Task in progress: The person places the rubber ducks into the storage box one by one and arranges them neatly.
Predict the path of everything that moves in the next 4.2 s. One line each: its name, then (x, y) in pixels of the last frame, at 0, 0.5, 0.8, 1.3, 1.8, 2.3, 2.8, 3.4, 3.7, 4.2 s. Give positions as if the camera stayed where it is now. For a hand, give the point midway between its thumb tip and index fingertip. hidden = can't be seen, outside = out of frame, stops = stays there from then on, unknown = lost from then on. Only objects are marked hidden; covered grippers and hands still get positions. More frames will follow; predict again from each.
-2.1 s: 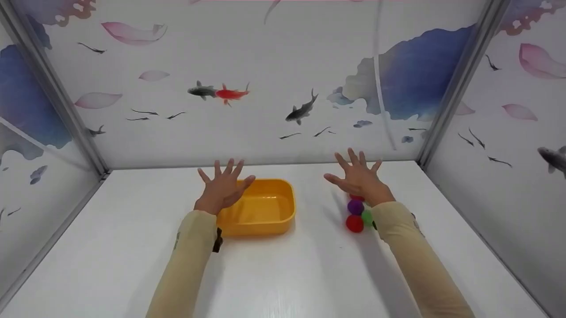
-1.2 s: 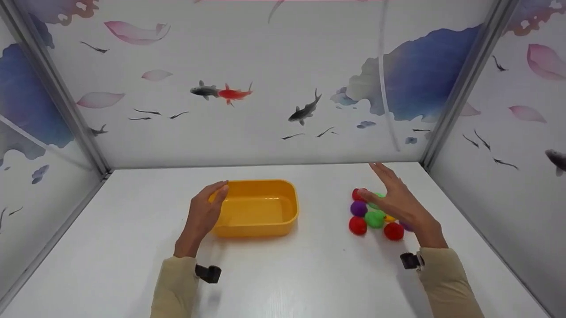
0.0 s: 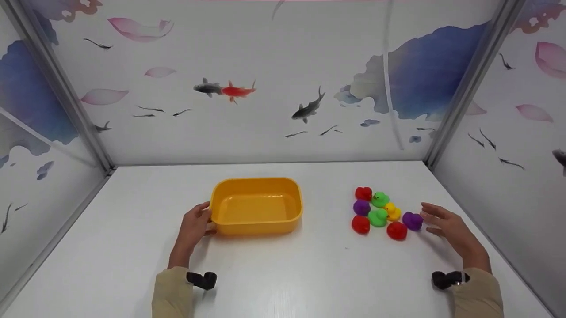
purple rubber duck: (412, 221) (412, 221) (411, 220) (414, 211) (405, 200) (392, 189) (356, 189) (324, 185) (310, 180) (285, 184)
right hand: (422, 209) (416, 215) (417, 217) (417, 207) (409, 196) (395, 186) (360, 186) (326, 182) (312, 178) (287, 183)

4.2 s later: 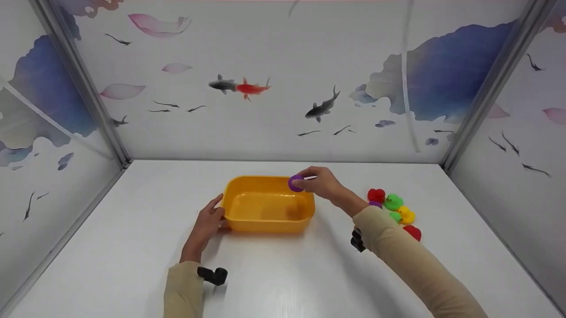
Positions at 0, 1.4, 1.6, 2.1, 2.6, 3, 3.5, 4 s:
purple rubber duck: (297, 183) (256, 192) (253, 192) (247, 195) stops
right hand: (299, 182) (257, 190) (254, 190) (247, 195) (245, 198) (255, 187) (272, 181) (305, 178)

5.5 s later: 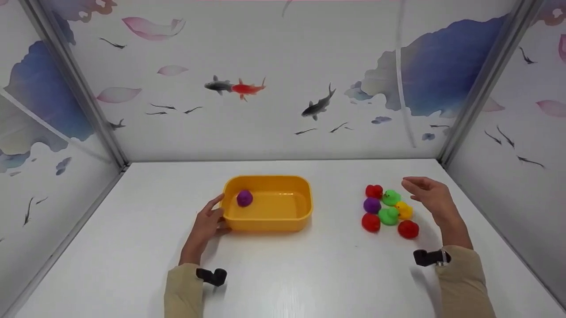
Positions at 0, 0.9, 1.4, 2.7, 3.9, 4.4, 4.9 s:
yellow rubber duck: (404, 210) (404, 210) (403, 211) (405, 205) (373, 189) (350, 187) (325, 185)
right hand: (405, 180) (405, 200) (403, 204) (407, 198) (376, 185) (355, 182) (328, 181)

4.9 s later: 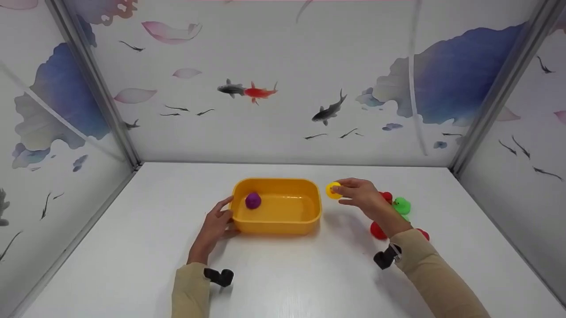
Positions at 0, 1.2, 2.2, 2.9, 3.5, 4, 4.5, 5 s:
yellow rubber duck: (334, 190) (282, 194) (272, 199) stops
right hand: (337, 186) (283, 191) (276, 197) (274, 196) (279, 192) (296, 196) (344, 176) (381, 170)

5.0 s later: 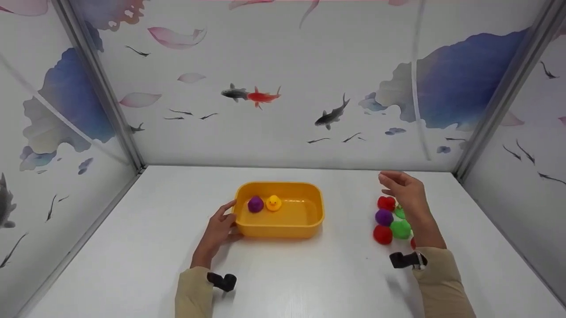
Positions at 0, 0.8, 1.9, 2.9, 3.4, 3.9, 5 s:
green rubber duck: (402, 211) (402, 211) (404, 210) (404, 211) (411, 202) (404, 188) (361, 186)
right hand: (384, 175) (410, 192) (407, 203) (407, 207) (416, 199) (409, 186) (365, 184)

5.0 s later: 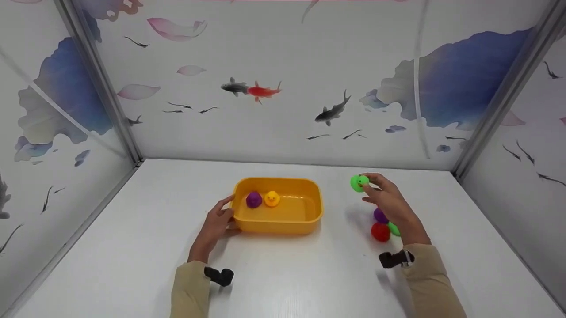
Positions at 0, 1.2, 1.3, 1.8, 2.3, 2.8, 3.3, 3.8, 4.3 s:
green rubber duck: (360, 183) (306, 187) (302, 188) (294, 192) (291, 199) stops
right hand: (364, 181) (311, 186) (307, 187) (297, 191) (296, 196) (291, 197) (294, 194) (319, 185) (373, 186)

